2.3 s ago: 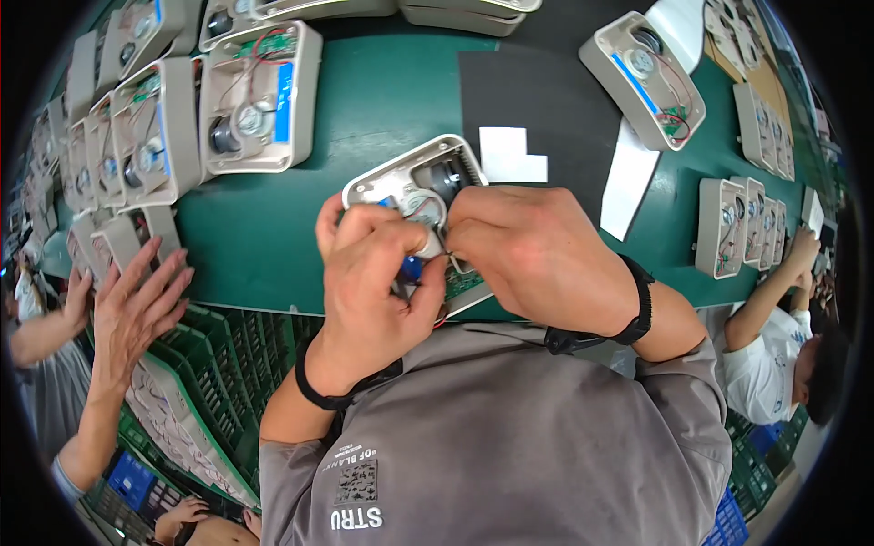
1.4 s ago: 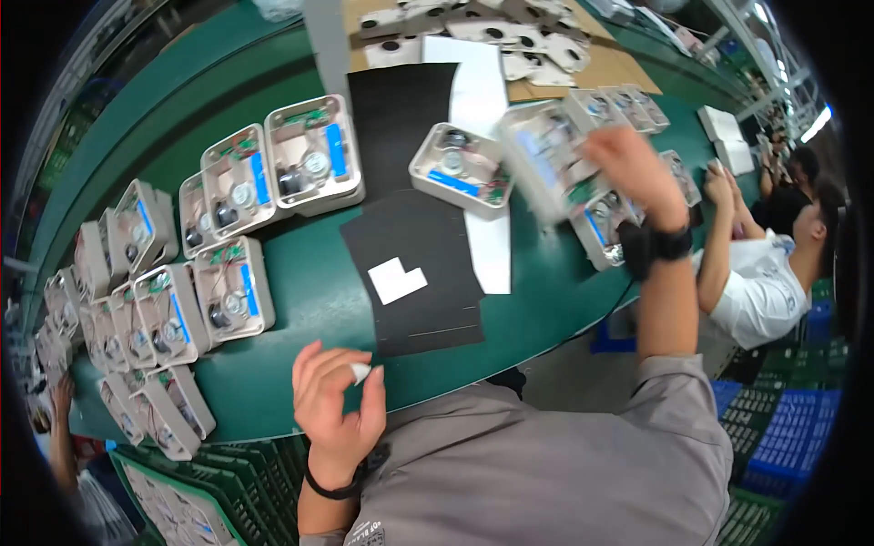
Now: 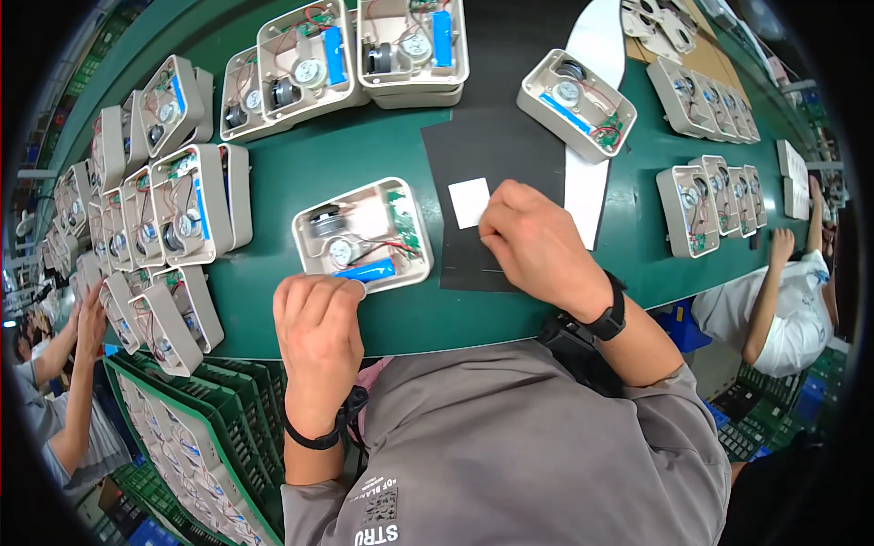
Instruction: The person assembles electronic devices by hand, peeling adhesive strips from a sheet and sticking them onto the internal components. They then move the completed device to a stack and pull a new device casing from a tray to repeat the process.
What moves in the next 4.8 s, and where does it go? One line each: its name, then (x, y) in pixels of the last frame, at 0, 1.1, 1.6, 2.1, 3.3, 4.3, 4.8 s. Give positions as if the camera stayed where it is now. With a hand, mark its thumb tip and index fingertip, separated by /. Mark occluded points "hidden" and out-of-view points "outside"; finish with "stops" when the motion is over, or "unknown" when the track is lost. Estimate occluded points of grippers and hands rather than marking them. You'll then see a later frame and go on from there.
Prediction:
beige device casing with blue battery: (362, 238) (365, 246) (378, 273) (369, 282) stops
left hand: (346, 297)/(352, 281) (427, 252)/(390, 240) (394, 305)/(379, 286) (379, 309)/(355, 287) (393, 314)/(349, 269) (381, 303)/(352, 294) (384, 310)/(353, 279)
right hand: (495, 234)/(490, 227) (462, 226)/(457, 226) (455, 324)/(448, 326) (407, 306)/(404, 296) (399, 293)/(396, 282) (402, 299)/(393, 293) (404, 298)/(398, 290)

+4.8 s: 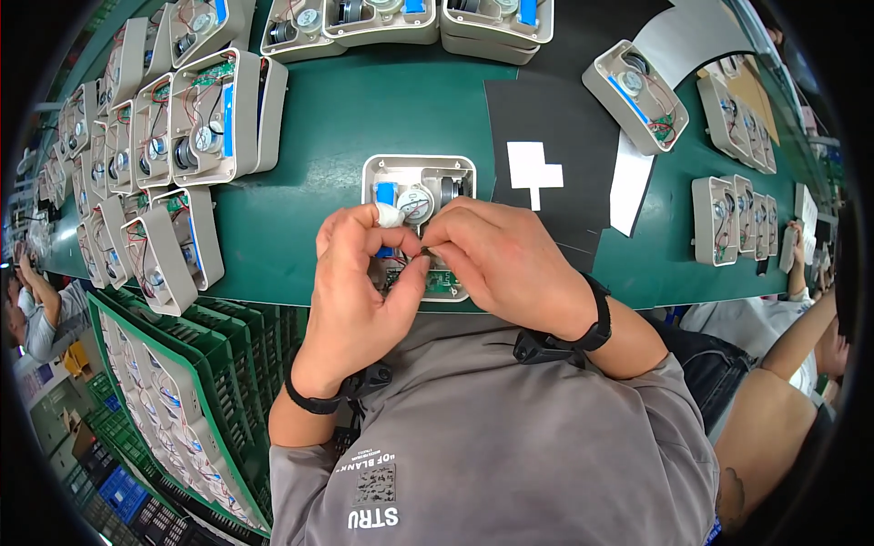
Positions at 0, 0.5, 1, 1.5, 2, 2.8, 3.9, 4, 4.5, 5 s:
beige device casing with blue battery: (419, 227) (419, 228) (420, 227) (419, 229) (433, 213) (706, 111) (750, 146) stops
beige device casing with blue battery: (213, 117) (213, 117) (213, 117) (213, 117) (213, 117) (213, 117) (213, 117) (201, 120) (233, 133) (201, 143)
left hand: (414, 261)/(389, 221) (417, 265)/(388, 233) (407, 266)/(387, 233) (401, 266)/(397, 249) (383, 258)/(382, 235) (529, 306)/(546, 292) (321, 117)/(269, 85) (262, 136)/(216, 119) (244, 181)/(227, 162) (212, 194)/(192, 182)
right hand: (442, 251)/(438, 241) (447, 253)/(441, 246) (444, 256)/(445, 252) (443, 262)/(442, 260) (441, 247)/(448, 238) (723, 116)/(718, 121) (747, 149)/(739, 136) (668, 173)/(665, 149) (542, 206)/(541, 198) (549, 201)/(549, 193)

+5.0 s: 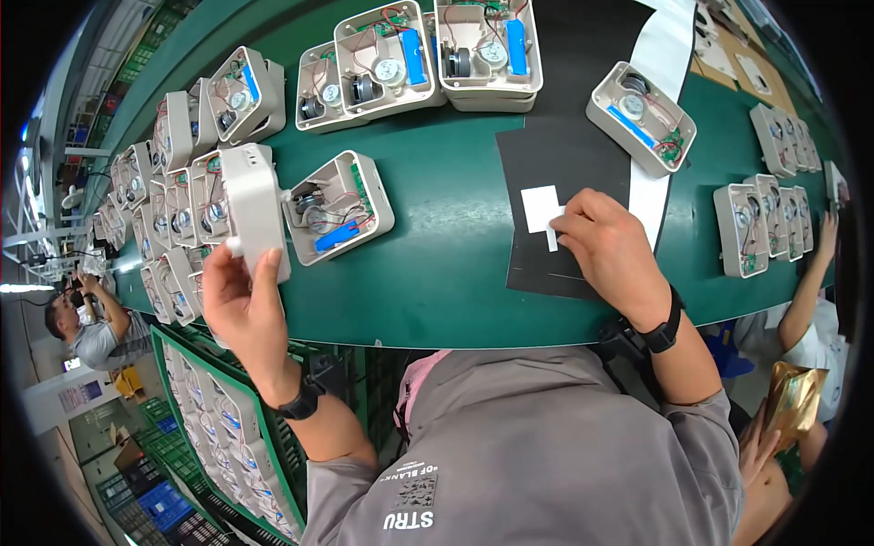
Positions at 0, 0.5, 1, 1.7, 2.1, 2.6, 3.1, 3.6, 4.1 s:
beige device casing with blue battery: (254, 212) (469, 279) (466, 272) (462, 274) (464, 273) (460, 270) (466, 276) (458, 277) (457, 277)
small black adhesive strip: hidden hidden (573, 228) (575, 234) (577, 230) (485, 283) (496, 294) (486, 296) (484, 286)
left hand: (268, 254)/(250, 244) (439, 337)/(448, 324) (461, 324)/(447, 275) (499, 292)/(466, 273) (478, 301)/(455, 273) (479, 302)/(461, 272) (477, 303)/(466, 275) (478, 304)/(458, 274) (483, 298)/(462, 278)
right hand: (567, 239)/(565, 231) (572, 236)/(574, 232) (586, 227)/(588, 224) (588, 225)/(589, 227) (587, 224)/(587, 227) (496, 273)/(493, 267) (503, 284)/(504, 275) (493, 293)/(494, 282) (496, 286)/(496, 274)

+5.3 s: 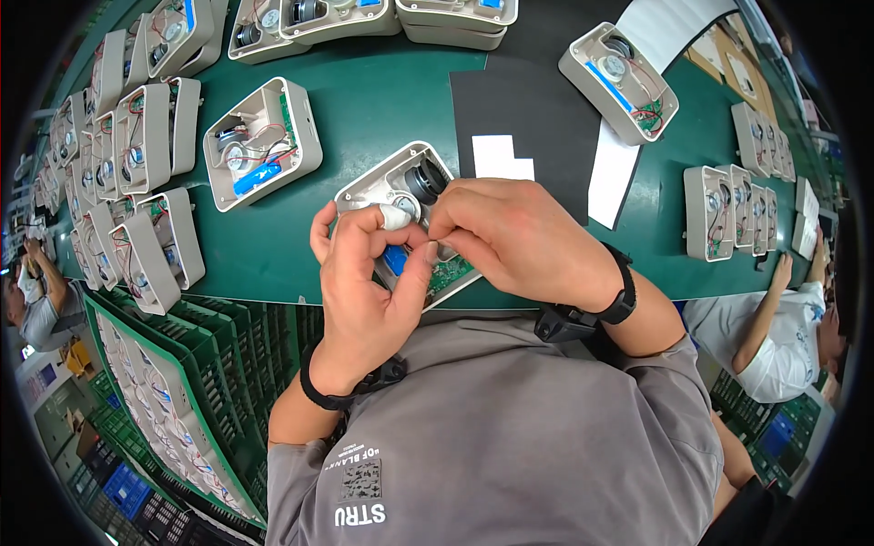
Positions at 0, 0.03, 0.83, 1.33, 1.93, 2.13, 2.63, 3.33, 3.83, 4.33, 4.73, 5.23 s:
beige device casing with blue battery: (408, 222) (408, 222) (405, 225) (405, 225) (405, 225) (408, 236) (405, 254) (401, 255) (500, 213) (728, 129) (735, 117) (735, 117)
beige device casing with blue battery: (262, 143) (262, 143) (262, 143) (262, 143) (262, 143) (262, 143) (262, 143) (262, 143) (262, 143) (274, 138) (380, 157) (386, 168)
left hand: (426, 253)/(398, 220) (426, 252)/(397, 220) (419, 255)/(392, 229) (415, 254)/(400, 237) (415, 258)/(402, 241) (412, 287)/(389, 256) (381, 207)/(360, 162) (388, 205)/(380, 176) (293, 188)/(245, 154) (318, 160)/(291, 145) (387, 235)/(391, 228) (383, 256)/(368, 238)
right hand: (451, 243)/(447, 232) (452, 243)/(447, 232) (446, 236)/(448, 233) (445, 243)/(446, 232) (448, 242)/(445, 233) (476, 229)/(466, 213) (464, 219)/(458, 210) (452, 223)/(454, 218) (584, 177)/(587, 178) (746, 128)/(748, 137) (731, 113)/(731, 115) (502, 203)/(502, 195)

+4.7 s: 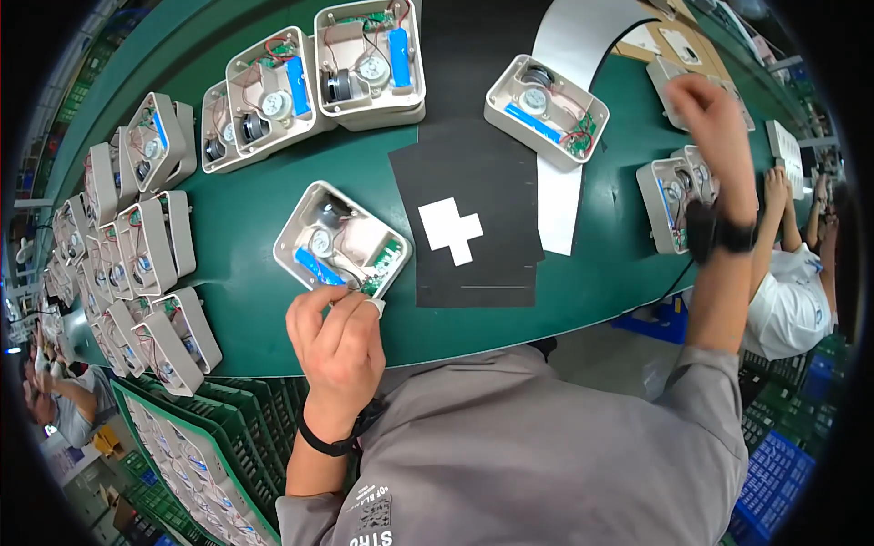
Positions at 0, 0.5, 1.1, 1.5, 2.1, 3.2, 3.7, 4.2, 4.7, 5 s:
beige device casing with blue battery: (343, 246) (348, 255) (343, 254) (343, 254) (349, 256) (342, 257) stops
small black adhesive strip: hidden hidden hidden hidden (467, 246) (367, 267) (366, 271) (357, 264) (354, 274) (357, 273)
left hand: (365, 309)/(364, 304) (365, 327)/(346, 317) (358, 279)/(301, 246) (372, 278)/(317, 249) (367, 290)/(330, 259) (361, 285)/(321, 259) (370, 288)/(323, 253) (357, 277)/(320, 263) (357, 281)/(319, 276) (357, 281)/(315, 266)
right hand: (662, 93)/(664, 93) (460, 257)/(457, 251) (459, 257)/(458, 251) (459, 255)/(456, 251) (485, 247)/(486, 245) (369, 256)/(375, 249) (373, 266)/(372, 254) (367, 264)/(368, 252) (372, 272)/(366, 266) (372, 269)/(362, 263)

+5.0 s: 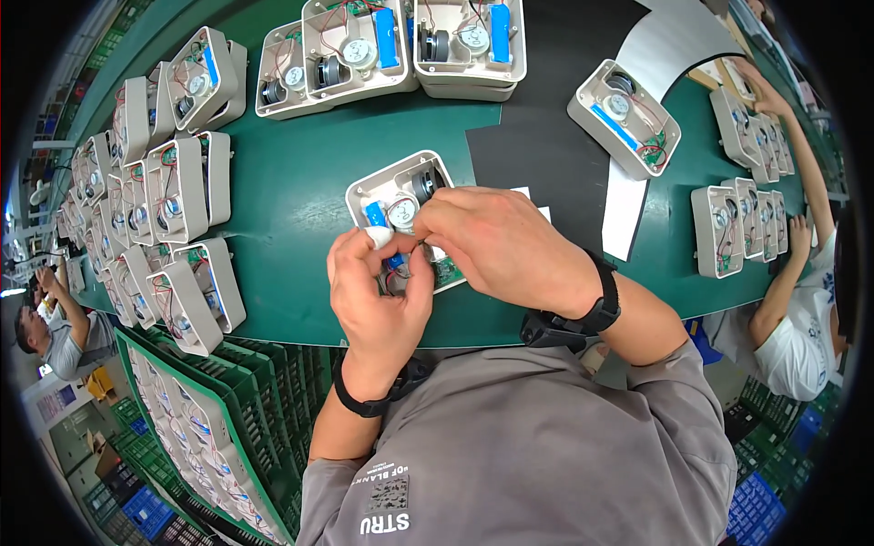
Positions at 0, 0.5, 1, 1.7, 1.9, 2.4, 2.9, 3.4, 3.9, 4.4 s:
beige device casing with blue battery: (407, 225) (411, 230) (408, 226) (410, 229) (409, 228) (409, 231) (410, 234) (423, 281) (427, 302) (424, 304)
left hand: (416, 251)/(379, 229) (416, 254)/(384, 225) (410, 254)/(385, 233) (420, 255)/(391, 227) (422, 259)/(392, 229) (405, 256)/(384, 242) (411, 261)/(405, 242) (421, 328)/(386, 281) (412, 257)/(400, 231) (388, 273)/(387, 252)
right hand: (438, 242)/(430, 233) (436, 238)/(432, 233) (440, 236)/(442, 236) (442, 244)/(437, 238) (443, 246)/(439, 240) (442, 248)/(438, 240) (442, 256)/(442, 249) (474, 254)/(465, 242) (464, 268)/(458, 260) (457, 275)/(452, 267)

